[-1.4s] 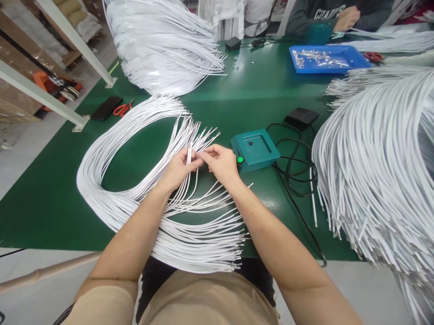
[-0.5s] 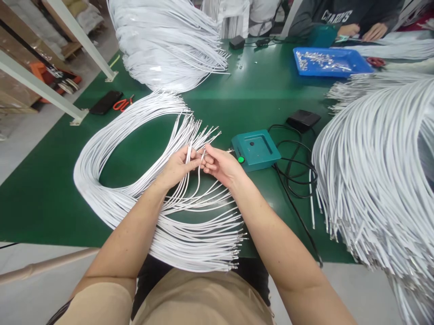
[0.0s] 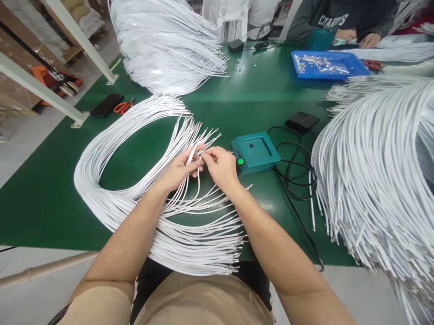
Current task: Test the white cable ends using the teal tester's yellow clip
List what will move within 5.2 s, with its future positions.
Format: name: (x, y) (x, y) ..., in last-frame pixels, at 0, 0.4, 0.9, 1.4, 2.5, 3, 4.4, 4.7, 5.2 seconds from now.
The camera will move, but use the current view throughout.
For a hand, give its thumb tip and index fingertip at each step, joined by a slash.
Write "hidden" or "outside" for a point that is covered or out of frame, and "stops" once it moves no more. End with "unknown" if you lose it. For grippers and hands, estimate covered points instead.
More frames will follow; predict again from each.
small bunch of white cables: (186, 181) (184, 181) (186, 183) (188, 183) (186, 165) (186, 179) (188, 182) (186, 182) (183, 182)
yellow test clip: hidden (208, 159) (210, 158) (210, 159) (216, 156) stops
left hand: (202, 162)/(204, 147) (201, 162)/(202, 151) (205, 165)/(203, 153) (207, 166)/(204, 155) (199, 164)/(197, 155) (201, 163)/(201, 158) (207, 165)/(196, 164) (204, 163)/(195, 162) (203, 162)/(193, 161)
right hand: (204, 154)/(201, 159) (212, 155)/(209, 153) (220, 157)/(216, 158) (223, 155)/(217, 154) (182, 186)/(185, 186) (201, 160)/(202, 165) (202, 154)/(202, 159) stops

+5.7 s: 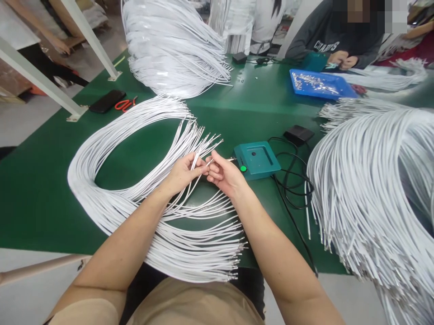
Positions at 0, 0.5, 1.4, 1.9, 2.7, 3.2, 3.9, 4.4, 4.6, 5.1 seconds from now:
left hand: (210, 168)/(199, 166) (207, 166)/(204, 155) (208, 170)/(206, 158) (207, 171)/(206, 159) (204, 168)/(202, 159) (203, 164)/(205, 159) (207, 169)/(198, 167) (205, 169)/(195, 165) stops
right hand: (212, 149)/(209, 162) (208, 155)/(205, 159) (224, 161)/(219, 164) (225, 161)/(220, 164) (194, 177)/(194, 178) (204, 168)/(204, 176) (204, 156)/(208, 161) (206, 157)/(209, 164) (210, 151)/(208, 162) (208, 152)/(208, 163)

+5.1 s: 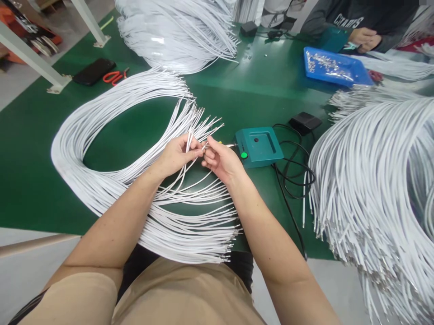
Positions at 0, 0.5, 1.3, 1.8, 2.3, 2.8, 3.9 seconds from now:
yellow test clip: (220, 144) (216, 145) (212, 148) (214, 148) (215, 147) (215, 147) hidden
left hand: (204, 152)/(192, 150) (204, 152)/(206, 139) (206, 153)/(205, 141) (206, 156)/(205, 144) (202, 152)/(201, 140) (200, 148)/(201, 143) (204, 149)/(195, 147)
right hand: (208, 134)/(207, 147) (205, 142)/(203, 148) (225, 146)/(219, 149) (228, 138)/(228, 136) (208, 143)/(206, 143) (186, 170)/(191, 175) (206, 140)/(209, 147)

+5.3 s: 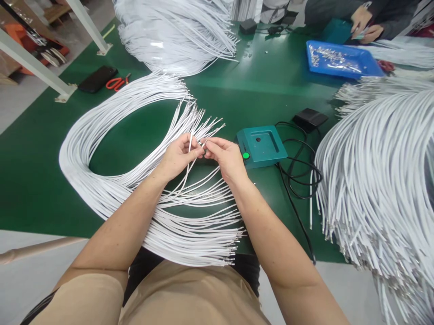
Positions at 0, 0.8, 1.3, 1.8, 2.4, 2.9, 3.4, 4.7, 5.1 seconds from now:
left hand: (203, 150)/(193, 148) (205, 153)/(208, 133) (204, 152)/(206, 133) (204, 152)/(206, 139) (203, 150)/(207, 138) (204, 152)/(203, 128) (203, 151)/(207, 137) (207, 155)/(205, 144) (208, 156)/(205, 147)
right hand: (205, 142)/(203, 142) (209, 138)/(204, 142) (210, 132)/(206, 144) (207, 145)/(209, 149) (207, 146)/(204, 154) (212, 139)/(200, 140) (207, 147)/(206, 148) (227, 145)/(220, 147) (228, 142)/(224, 140)

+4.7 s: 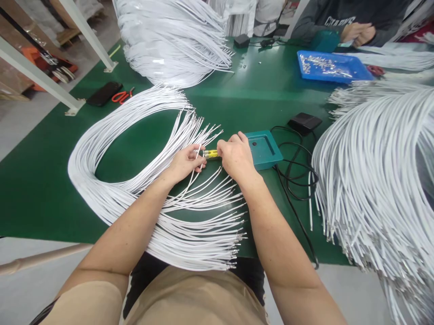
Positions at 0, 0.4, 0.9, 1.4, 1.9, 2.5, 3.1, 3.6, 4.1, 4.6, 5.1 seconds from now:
left hand: (206, 159)/(205, 150) (207, 160)/(205, 152) (201, 156)/(199, 146) (202, 157)/(202, 144) (202, 161)/(204, 145) (204, 162)/(206, 147) (205, 161)/(205, 149) (206, 163)/(205, 151) (200, 160)/(200, 148) (199, 151)/(201, 148) (206, 162)/(204, 158)
right hand: (225, 150)/(219, 152) (226, 147)/(223, 145) (232, 139)/(234, 130) (211, 153)/(204, 155) (202, 157)/(202, 157) (205, 150)/(205, 156) (224, 152)/(219, 153) (227, 147)/(224, 146) (207, 154)/(207, 152) (190, 180)/(192, 180) (204, 149)/(207, 154)

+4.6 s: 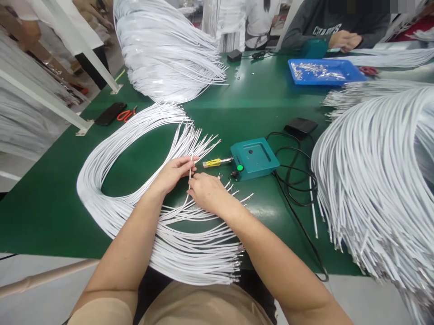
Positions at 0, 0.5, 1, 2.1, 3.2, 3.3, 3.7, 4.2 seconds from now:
small bunch of white cables: (189, 187) (196, 191) (195, 189) (192, 188) (187, 191) (188, 189) (193, 186) (198, 185)
left hand: (196, 163)/(199, 159) (204, 173)/(201, 168) (205, 171)/(202, 168) (203, 164)/(204, 166) (196, 162)/(200, 163) (197, 163)/(201, 163) (203, 163)/(202, 162) (202, 166)/(207, 153)
right hand: (189, 191)/(191, 191) (200, 161)/(204, 165) (202, 157)/(204, 163) (203, 150)/(203, 157) (199, 161)/(204, 165) (200, 160)/(204, 166) (198, 157)/(201, 158) (201, 158)/(202, 162)

